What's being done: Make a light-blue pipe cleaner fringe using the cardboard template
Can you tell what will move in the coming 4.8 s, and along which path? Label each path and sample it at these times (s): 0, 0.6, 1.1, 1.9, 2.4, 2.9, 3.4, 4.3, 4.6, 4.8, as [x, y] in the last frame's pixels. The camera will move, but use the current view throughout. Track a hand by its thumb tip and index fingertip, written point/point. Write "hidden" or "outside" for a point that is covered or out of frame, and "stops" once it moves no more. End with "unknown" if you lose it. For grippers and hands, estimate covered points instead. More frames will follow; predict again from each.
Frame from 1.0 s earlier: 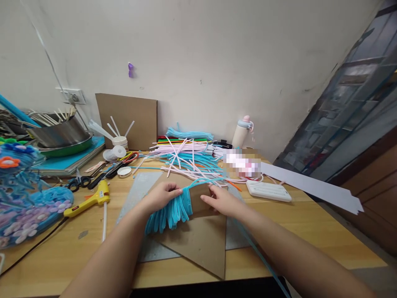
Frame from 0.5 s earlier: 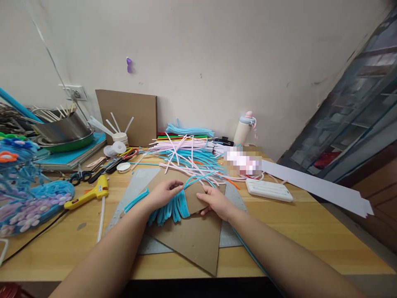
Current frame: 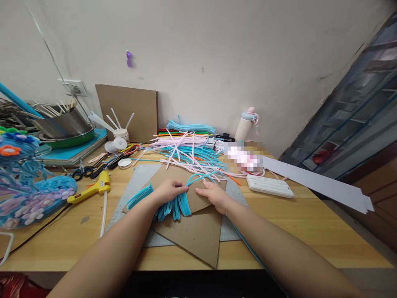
small square cardboard template: [197, 197] [199, 196] [197, 194] [193, 181] [192, 181] [193, 183] [193, 183] [203, 179] [226, 150] [198, 144]
left hand: [190, 188]/[186, 195] [189, 189]/[186, 195] [187, 187]/[184, 192] [183, 178]/[180, 183] [182, 178]/[181, 182] [182, 179]/[181, 183] [182, 179]/[182, 182] [183, 180]/[183, 183] [185, 184]/[186, 184] [181, 180]/[184, 179]
right hand: [195, 190]/[191, 189] [197, 190]/[194, 189] [200, 188]/[196, 186] [193, 199]/[188, 199] [191, 200]/[189, 198] [189, 207]/[187, 197] [185, 206]/[184, 199] [207, 180]/[206, 190] [228, 154]/[228, 159] [201, 145]/[202, 152]

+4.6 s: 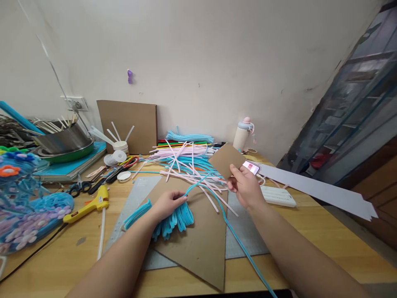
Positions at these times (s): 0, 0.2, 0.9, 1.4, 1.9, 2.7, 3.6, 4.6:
light-blue looped pipe cleaner fringe: [171, 221] [171, 219] [161, 222] [161, 205] [176, 210] [175, 220] [177, 222] [178, 224]
small square cardboard template: [226, 161] [199, 156] [165, 176] stops
left hand: [187, 197]/[188, 197] [183, 192]/[185, 191] [146, 214]/[145, 204] [138, 210]/[140, 202] [187, 202]/[191, 197] [183, 205]/[186, 205] [188, 206]/[189, 208] [189, 208]/[189, 210]
right hand: [229, 166]/[229, 170] [202, 157]/[203, 163] [180, 213]/[185, 209] [191, 199]/[190, 197] [192, 200]/[190, 197] [195, 204]/[189, 201] [195, 209]/[190, 204] [194, 209]/[191, 207]

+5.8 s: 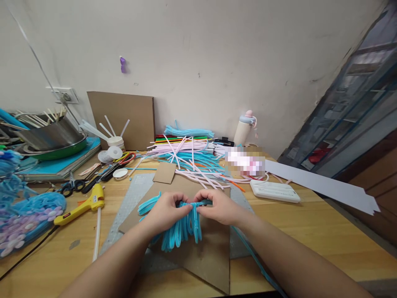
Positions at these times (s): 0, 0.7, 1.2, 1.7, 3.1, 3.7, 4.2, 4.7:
light-blue looped pipe cleaner fringe: [176, 227] [176, 230] [176, 226] [176, 230] [173, 214] [173, 212] [174, 217] [175, 214]
left hand: [191, 206]/[190, 209] [192, 209]/[191, 212] [190, 205]/[190, 207] [192, 207]/[191, 210] [185, 190]/[181, 194] [185, 191]/[181, 194] [187, 195]/[183, 197] [184, 192]/[183, 191]
right hand: [197, 208]/[193, 205] [195, 214]/[195, 213] [195, 206]/[195, 207] [195, 211]/[194, 211] [191, 211]/[194, 212] [194, 211]/[193, 214] [205, 185]/[202, 195] [189, 209]/[188, 196]

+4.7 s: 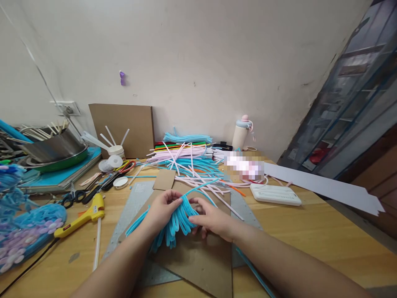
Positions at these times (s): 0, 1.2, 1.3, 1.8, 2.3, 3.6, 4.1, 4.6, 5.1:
left hand: [184, 199]/[182, 198] [182, 194]/[179, 197] [182, 194]/[179, 197] [180, 193]/[179, 196] [180, 194]/[179, 198] [180, 194]/[176, 199] [183, 201]/[180, 206] [182, 200]/[179, 204] [180, 193]/[177, 199]
right hand: [188, 217]/[188, 203] [195, 201]/[194, 204] [194, 203]/[195, 206] [198, 208]/[193, 205] [199, 209]/[199, 209] [204, 168]/[197, 155] [180, 155]/[178, 146] [189, 160]/[182, 153] [200, 212]/[190, 211]

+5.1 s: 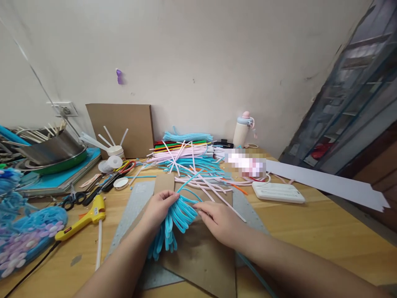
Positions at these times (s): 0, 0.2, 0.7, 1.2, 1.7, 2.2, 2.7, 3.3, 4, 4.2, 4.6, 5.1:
right hand: [201, 214]/[191, 212] [200, 217]/[196, 220] [201, 215]/[200, 216] [197, 213]/[201, 220] [196, 213]/[200, 222] [193, 213]/[197, 220] [193, 212]/[201, 226] [198, 216]/[197, 212] [197, 209]/[191, 205] [197, 207]/[190, 202] [195, 209]/[193, 198] [199, 200]/[201, 202]

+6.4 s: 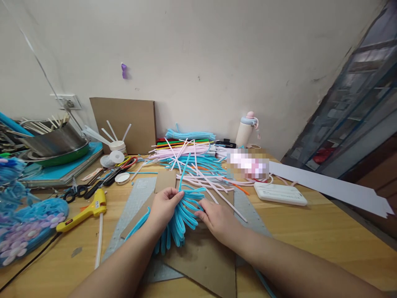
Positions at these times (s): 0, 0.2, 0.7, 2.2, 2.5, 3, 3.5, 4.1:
right hand: [197, 212]/[201, 213] [198, 210]/[203, 214] [199, 207]/[203, 216] [197, 213]/[195, 210] [197, 213]/[201, 216] [197, 212]/[202, 222] [198, 212]/[197, 208] [200, 210]/[201, 213]

